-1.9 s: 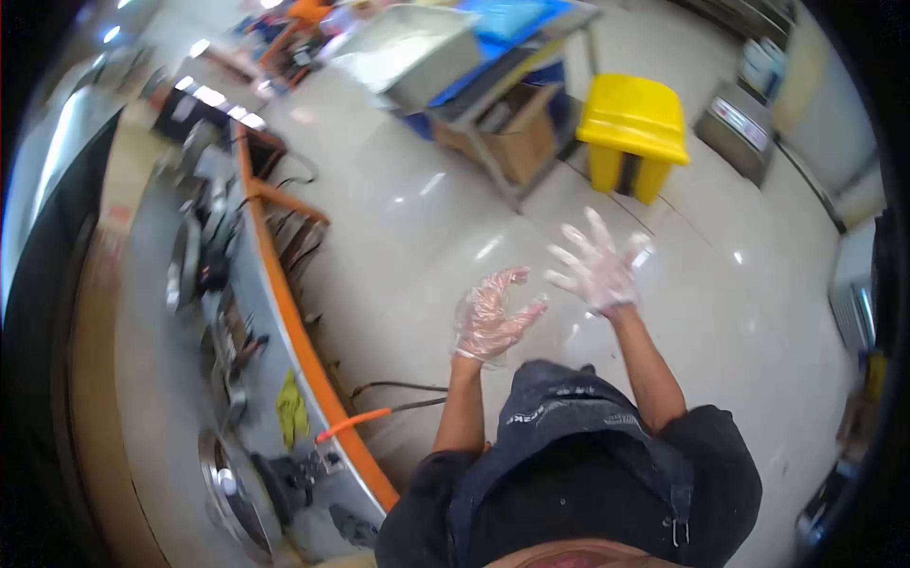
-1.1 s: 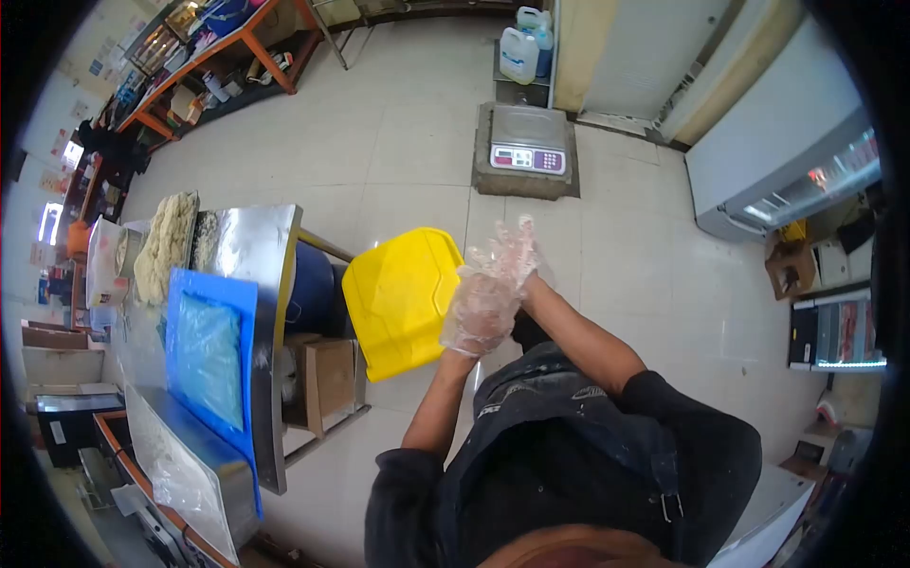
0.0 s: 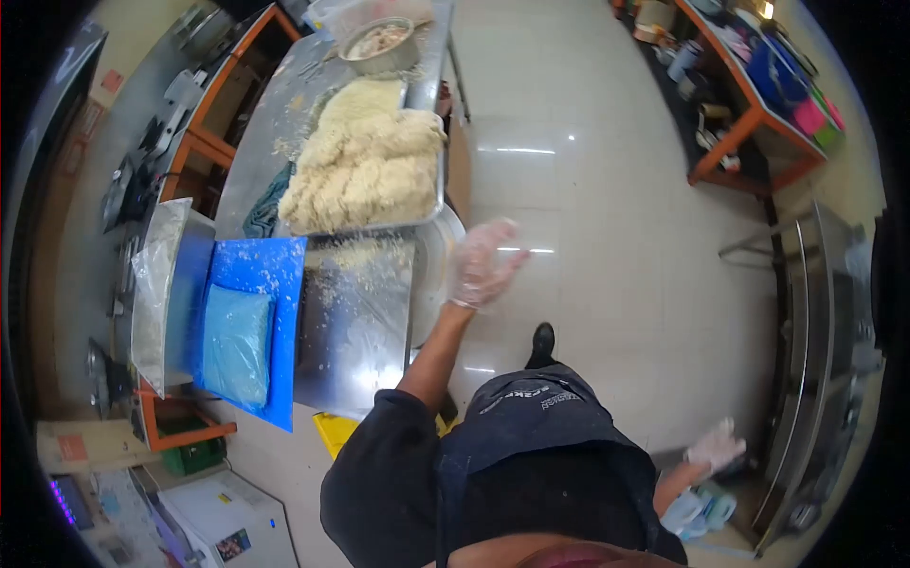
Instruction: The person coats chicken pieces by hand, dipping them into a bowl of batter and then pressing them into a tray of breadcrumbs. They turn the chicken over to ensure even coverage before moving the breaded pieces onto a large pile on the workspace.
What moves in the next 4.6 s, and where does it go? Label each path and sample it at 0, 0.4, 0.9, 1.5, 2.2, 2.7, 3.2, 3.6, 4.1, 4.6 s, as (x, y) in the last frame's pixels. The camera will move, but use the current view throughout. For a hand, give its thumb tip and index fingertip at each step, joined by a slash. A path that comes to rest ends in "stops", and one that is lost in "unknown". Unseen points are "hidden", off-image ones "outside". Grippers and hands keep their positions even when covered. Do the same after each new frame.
left hand: (527, 257)/(516, 235) (276, 175)/(258, 186) (372, 79)/(348, 82) (347, 103)/(329, 106) (377, 52)/(365, 63) (358, 40)/(347, 46) (406, 10)/(399, 17) (409, 23)/(403, 12) (356, 58)/(359, 61) (352, 61)/(353, 67)
right hand: (741, 443)/(736, 426) (509, 52)/(511, 48) (383, 65)/(378, 68) (380, 54)/(375, 59) (391, 55)/(391, 63) (386, 56)/(382, 56) (380, 20)/(367, 25) (363, 28)/(356, 32) (381, 57)/(377, 60) (369, 25)/(359, 29)

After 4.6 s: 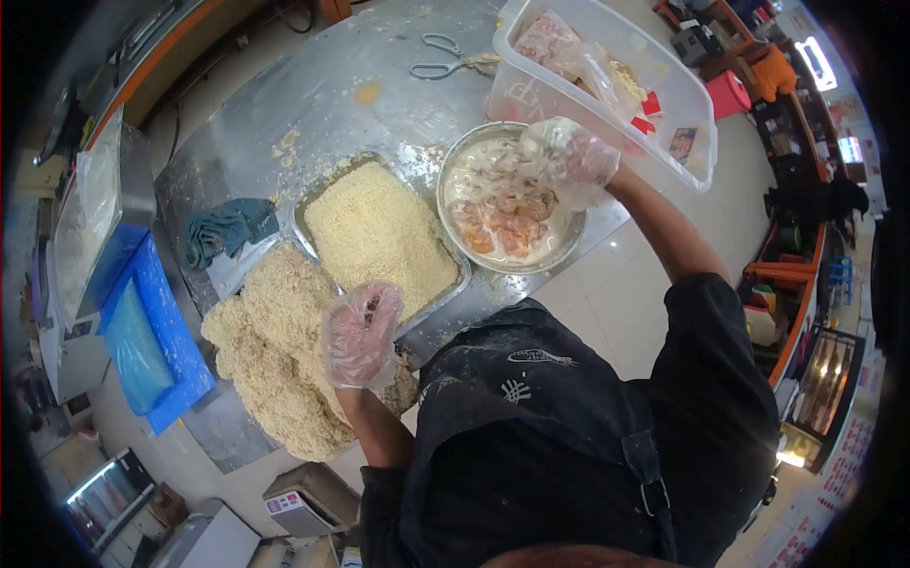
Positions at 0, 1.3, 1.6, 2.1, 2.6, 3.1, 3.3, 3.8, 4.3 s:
chicken piece: hidden (522, 183) (513, 178) (601, 73) (530, 170) (354, 232) (352, 235) (359, 232) (365, 230)
left hand: (391, 299)/(388, 295) (437, 257)/(406, 227) (444, 289)/(411, 259) (394, 315)/(363, 287) (396, 326)/(366, 311) (413, 287)/(342, 287) (422, 289)/(359, 287) (411, 272)/(353, 268) (390, 225)/(324, 204)
right hand: (537, 172)/(522, 152) (534, 166)/(515, 150) (519, 181)/(512, 165) (652, 93)/(629, 81) (523, 155)/(524, 157) (386, 274)/(366, 263) (444, 234)/(415, 207) (532, 211)/(522, 184) (521, 211)/(513, 185)

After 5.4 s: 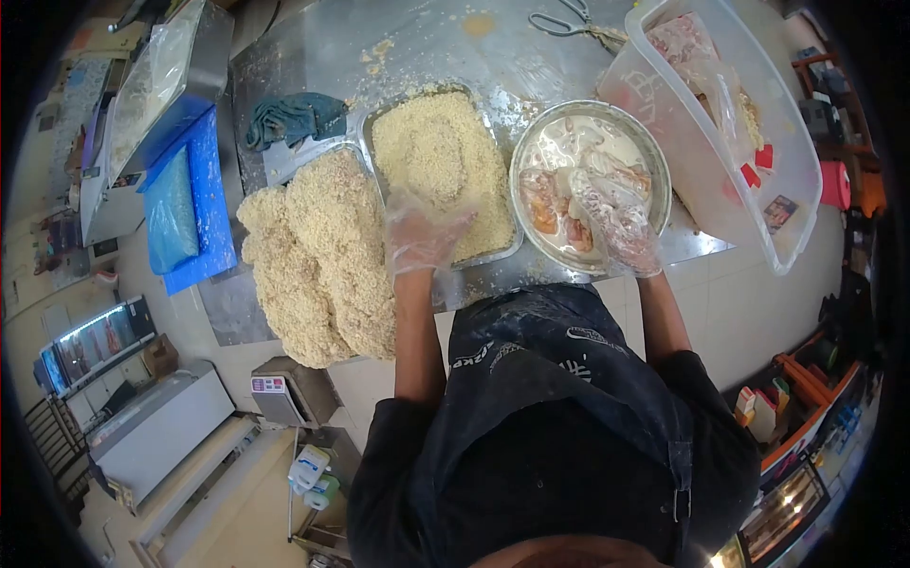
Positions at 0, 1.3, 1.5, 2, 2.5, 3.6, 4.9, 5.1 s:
chicken piece: (435, 160) (422, 144) (431, 151) (418, 185) (296, 196) (317, 196) stops
chicken piece: hidden hidden hidden hidden hidden (593, 173) (614, 183) (605, 172)
left hand: (473, 210)/(400, 179) (439, 175)/(433, 118) (446, 179)/(435, 128) (440, 205)/(417, 155) (292, 206)/(264, 172) (253, 326)/(256, 273) (482, 230)/(489, 198) (474, 262)/(474, 232)
right hand: (601, 215)/(602, 188) (608, 214)/(607, 191) (607, 207)/(607, 185) (609, 207)/(607, 186) (615, 203)/(612, 181) (582, 184)/(577, 160) (618, 206)/(619, 170) (615, 203)/(614, 147)

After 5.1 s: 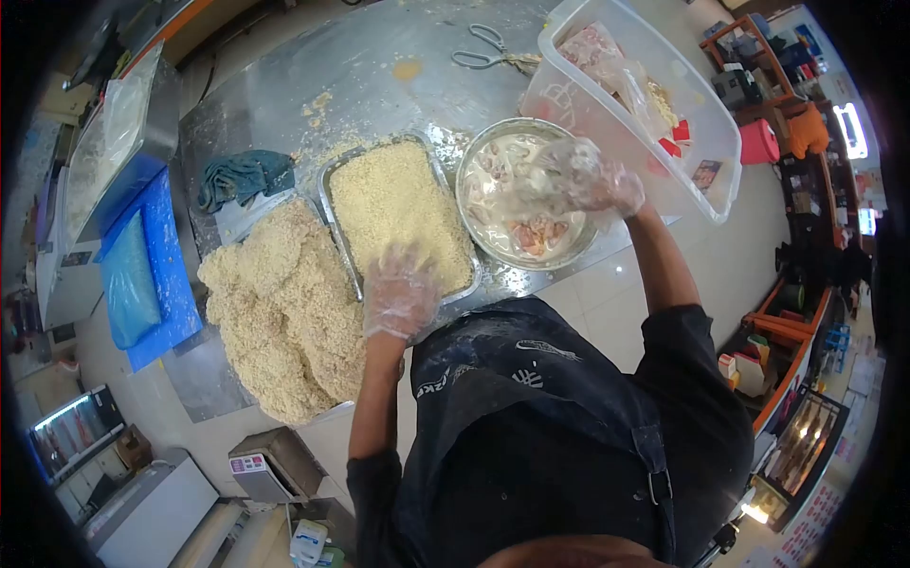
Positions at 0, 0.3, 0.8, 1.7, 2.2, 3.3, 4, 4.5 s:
chicken piece: (540, 177) (482, 141) (402, 208) (397, 208) (395, 210) (393, 205) (385, 196) (293, 293)
left hand: (437, 284)/(431, 257) (436, 291)/(391, 257) (417, 258)/(366, 241) (428, 212)/(390, 166) (407, 216)/(391, 186) (420, 187)/(383, 164) (417, 208)/(392, 164) (292, 298)/(250, 282)
right hand: (554, 199)/(544, 151) (495, 154)/(470, 113) (481, 242)/(462, 218) (555, 237)/(554, 213) (552, 239)/(548, 217) (553, 239)/(545, 220) (553, 240)/(546, 223) (557, 222)/(551, 205)

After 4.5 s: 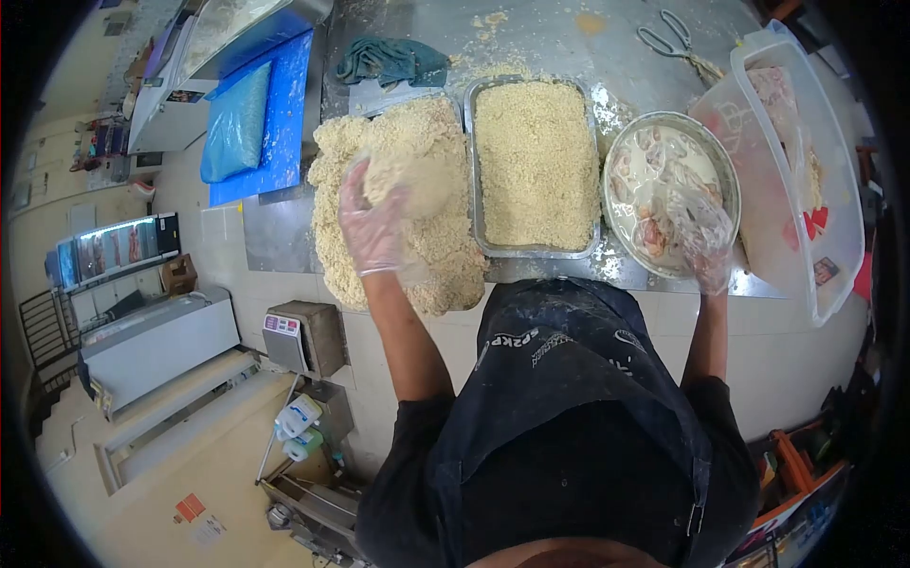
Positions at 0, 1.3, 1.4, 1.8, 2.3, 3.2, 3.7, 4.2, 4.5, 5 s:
chicken piece: (409, 182) (341, 149) stops
chicken piece: hidden hidden hidden (716, 188) (671, 185) (714, 193) (571, 130) (542, 141) (539, 142) (534, 145)
left hand: (407, 185)/(370, 155) (323, 160)/(283, 148) (313, 156)/(271, 151) (325, 179)/(286, 149) (383, 214)/(381, 163) (567, 205)/(569, 176) (546, 227)/(497, 180) (550, 174)/(495, 132) (560, 217)/(502, 163) (551, 159)/(515, 133)
right hand: (684, 234)/(685, 216) (691, 170)/(693, 157) (699, 174)/(701, 159) (716, 172)/(709, 156) (649, 190)/(650, 155) (716, 222)/(725, 170) (574, 150)/(569, 125) (664, 232)/(663, 203) (669, 240)/(673, 216) (675, 250)/(679, 233)

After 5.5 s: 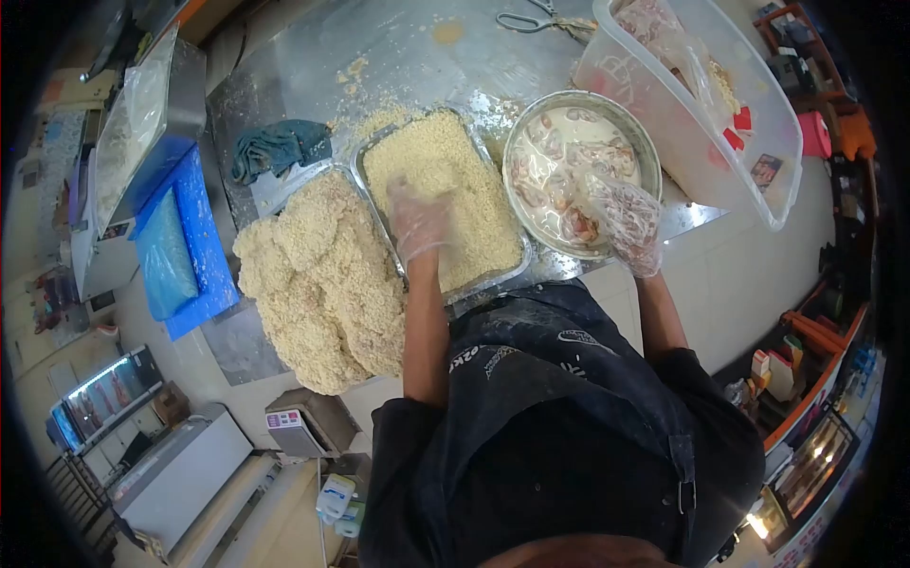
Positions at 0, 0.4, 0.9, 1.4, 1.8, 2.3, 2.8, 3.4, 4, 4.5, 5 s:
chicken piece: (431, 192) (434, 188) (434, 188) (419, 189) (432, 188) (411, 194) (283, 316) (268, 310) (270, 323) stops
left hand: (442, 185)/(401, 177) (488, 230)/(468, 195) (447, 221)/(404, 202) (439, 196)/(388, 172) (481, 217)/(434, 176) (420, 202)/(391, 170) (272, 313)/(246, 301) (279, 303)/(245, 296) (421, 272)/(400, 241) (414, 272)/(403, 243) (425, 267)/(418, 244)
right hand: (603, 226)/(602, 205) (601, 230)/(600, 207) (604, 230)/(604, 204) (606, 228)/(608, 200) (608, 228)/(611, 200) (617, 221)/(614, 193) (576, 180)/(569, 160) (565, 175)/(557, 160) (577, 172)/(574, 160) (592, 157)/(582, 139) (556, 171)/(538, 153)

